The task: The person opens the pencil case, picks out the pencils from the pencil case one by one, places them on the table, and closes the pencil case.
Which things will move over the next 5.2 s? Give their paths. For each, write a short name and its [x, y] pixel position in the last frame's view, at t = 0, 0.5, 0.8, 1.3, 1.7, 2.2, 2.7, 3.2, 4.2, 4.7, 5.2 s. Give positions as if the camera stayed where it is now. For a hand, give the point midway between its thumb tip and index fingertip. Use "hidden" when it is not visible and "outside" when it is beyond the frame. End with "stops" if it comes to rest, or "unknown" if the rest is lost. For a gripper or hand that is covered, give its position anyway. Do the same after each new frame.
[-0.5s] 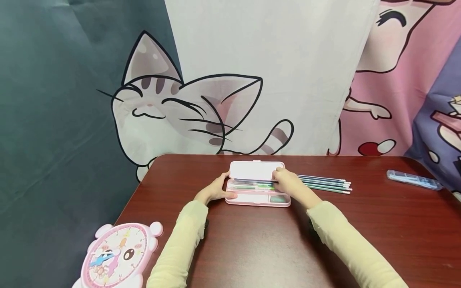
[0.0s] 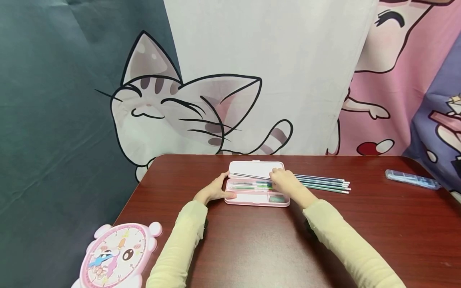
blue striped pencil: [259, 178] [267, 172] [280, 173] [312, 176] [319, 183] [319, 188] [320, 188] [326, 191] stops
right hand: [274, 182] [283, 178] [298, 177] [331, 182] [346, 191] [345, 194] [340, 191] [309, 181] [286, 172] unknown

